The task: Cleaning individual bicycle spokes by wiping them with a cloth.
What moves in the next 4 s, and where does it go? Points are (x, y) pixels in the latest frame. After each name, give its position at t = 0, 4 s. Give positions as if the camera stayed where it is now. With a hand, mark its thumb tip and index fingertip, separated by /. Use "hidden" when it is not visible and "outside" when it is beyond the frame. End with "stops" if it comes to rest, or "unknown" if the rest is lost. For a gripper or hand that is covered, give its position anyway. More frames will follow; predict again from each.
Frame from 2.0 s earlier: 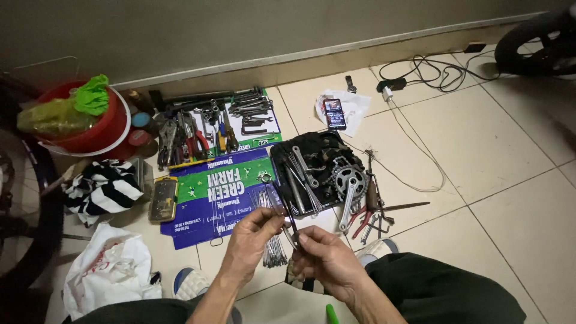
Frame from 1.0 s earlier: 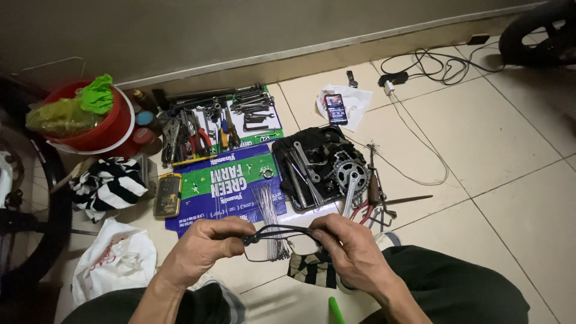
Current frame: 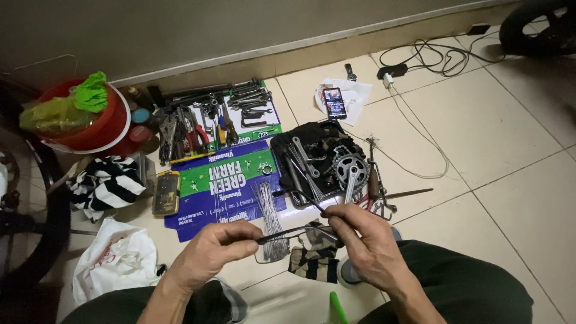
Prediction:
left hand: (256, 246)/(265, 240) (106, 159)/(125, 151)
right hand: (335, 221)/(323, 216) (488, 236)/(451, 206)

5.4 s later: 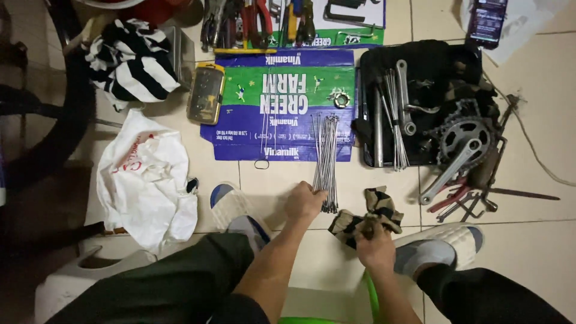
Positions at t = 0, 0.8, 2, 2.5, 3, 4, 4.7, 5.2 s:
tan and black striped cloth: (367, 219) (345, 227) (352, 208) (395, 215) (565, 250) outside outside outside
silver bicycle spoke: hidden hidden (329, 153) (429, 162) (451, 250) (516, 288) outside outside
silver bicycle spoke: hidden hidden (323, 152) (420, 155) (445, 244) (514, 259) (316, 166) hidden
left hand: (327, 191)/(311, 192) (317, 189)/(309, 186) (314, 189)/(320, 187) (360, 214)/(366, 205) (408, 282)/(412, 282) outside (319, 199)/(323, 201) outside/(474, 301)
right hand: (356, 233)/(370, 225) (357, 234)/(363, 231) (360, 206)/(359, 191) (397, 205)/(403, 197) (530, 215)/(525, 192) (493, 319)/(513, 287) outside outside

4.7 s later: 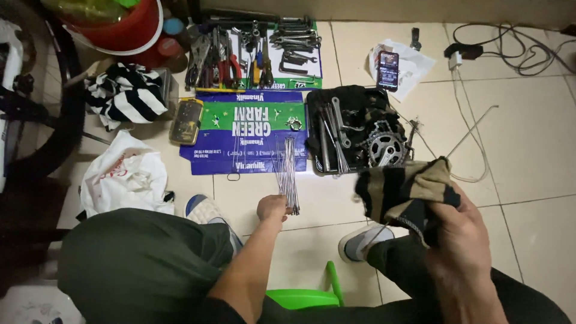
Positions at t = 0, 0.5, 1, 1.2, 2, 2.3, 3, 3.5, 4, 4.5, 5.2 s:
tan and black striped cloth: (407, 194) (407, 182) (422, 178) (453, 171) (359, 209) (359, 233) (345, 230) (351, 224) (385, 230) (365, 261) (358, 266)
silver bicycle spoke: (441, 164) (438, 154) (416, 191) (408, 203) (389, 166) (361, 179) (332, 163) (274, 128) (261, 119) stops
left hand: (284, 198)/(288, 201) (378, 218)/(375, 200) (367, 246)/(369, 247) (360, 250)/(361, 253) (348, 229)/(350, 235) (362, 177)/(360, 165) (336, 151)/(333, 151) (260, 103)/(257, 101) (254, 108)/(251, 104) (247, 109)/(247, 105) (250, 112)/(251, 106)
right hand: (417, 188)/(421, 176) (410, 187)/(417, 166) (439, 190)/(440, 160) (454, 180)/(466, 147) (370, 215)/(368, 191) (363, 225)/(355, 209) (348, 229)/(336, 212) (352, 235)/(356, 199) (373, 221)/(370, 198) (352, 249)/(340, 227) (350, 262)/(341, 239)

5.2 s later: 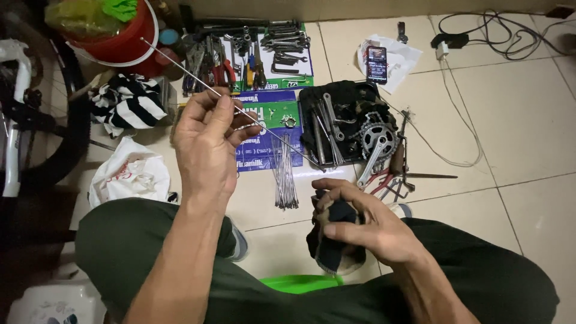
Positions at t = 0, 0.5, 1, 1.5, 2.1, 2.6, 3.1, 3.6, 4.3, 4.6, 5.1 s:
tan and black striped cloth: (335, 234) (333, 219) (331, 219) (341, 217) (345, 222) (340, 217) (336, 240) (341, 223) (337, 214) (336, 230) (343, 226)
silver bicycle spoke: (234, 106) (251, 110) (255, 113) (258, 112) (256, 117) (264, 116) (268, 119) (267, 113) (262, 113) (265, 113) (264, 118)
left hand: (227, 99)/(227, 94) (246, 105)/(246, 100) (270, 112)/(268, 102) (274, 118)/(279, 100) (276, 117)/(275, 124) (294, 130)/(285, 100) (301, 143)/(298, 109) (302, 136)/(299, 137) (296, 134)/(289, 135) (297, 137)/(303, 124) (300, 141)/(305, 134)
right hand: (327, 230)/(320, 212) (335, 186)/(332, 175) (342, 187)/(330, 183) (346, 188)/(342, 180) (343, 189)/(343, 179) (357, 184)/(343, 183) (360, 183)/(346, 200) (350, 190)/(337, 192) (345, 194)/(347, 186) (359, 185)/(347, 196) (366, 181)/(354, 190)

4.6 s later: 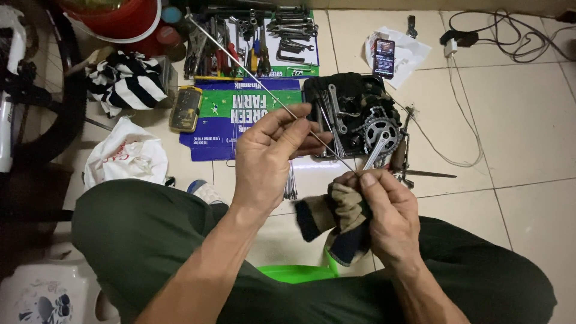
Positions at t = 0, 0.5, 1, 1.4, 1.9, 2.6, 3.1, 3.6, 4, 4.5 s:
tan and black striped cloth: (338, 221) (345, 217) (343, 211) (344, 212) (361, 190) (369, 191) (427, 174) (353, 149) (312, 175) (313, 175)
silver bicycle spoke: (273, 96) (272, 102) (263, 100) (270, 99) (263, 96) (265, 98) (202, 15) (209, 85) (232, 120) (235, 112)
left hand: (305, 123)/(311, 110) (308, 127)/(313, 121) (296, 120)/(300, 110) (303, 123)/(306, 115) (295, 116)/(296, 112) (294, 120)/(301, 113) (220, 23)/(229, 16) (221, 99)/(221, 98) (238, 130)/(234, 136) (247, 132)/(231, 127)
right hand: (364, 176)/(351, 186) (372, 172)/(358, 181) (357, 182)/(359, 164) (354, 182)/(352, 166) (368, 186)/(379, 153) (382, 174)/(392, 162) (440, 172)/(442, 159) (347, 126)/(342, 123) (307, 154)/(306, 159) (313, 159)/(312, 162)

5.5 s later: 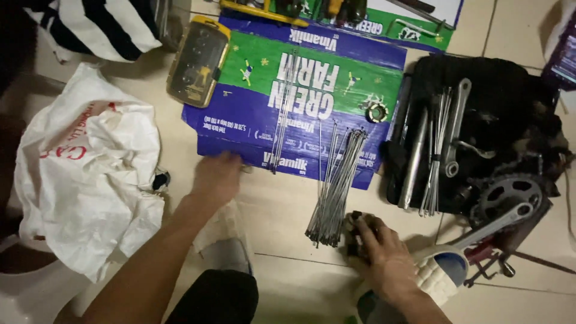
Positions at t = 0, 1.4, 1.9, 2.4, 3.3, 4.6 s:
tan and black striped cloth: (357, 238) (375, 207) (410, 189) (450, 163) (400, 199) (423, 184)
silver bicycle spoke: (326, 184) (384, 178) (422, 159) (412, 183) (388, 148) (409, 186)
black rubber band: (245, 167) (228, 172) stops
left hand: (233, 172)/(236, 167) (350, 221)/(356, 225) (374, 215)/(375, 214) (365, 217)/(369, 216) (363, 193)/(371, 198) (364, 222)/(368, 229)
right hand: (347, 259)/(360, 218) (369, 204)/(366, 198) (411, 186)/(408, 183) (462, 163)/(456, 153) (414, 209)/(413, 197) (425, 183)/(430, 170)

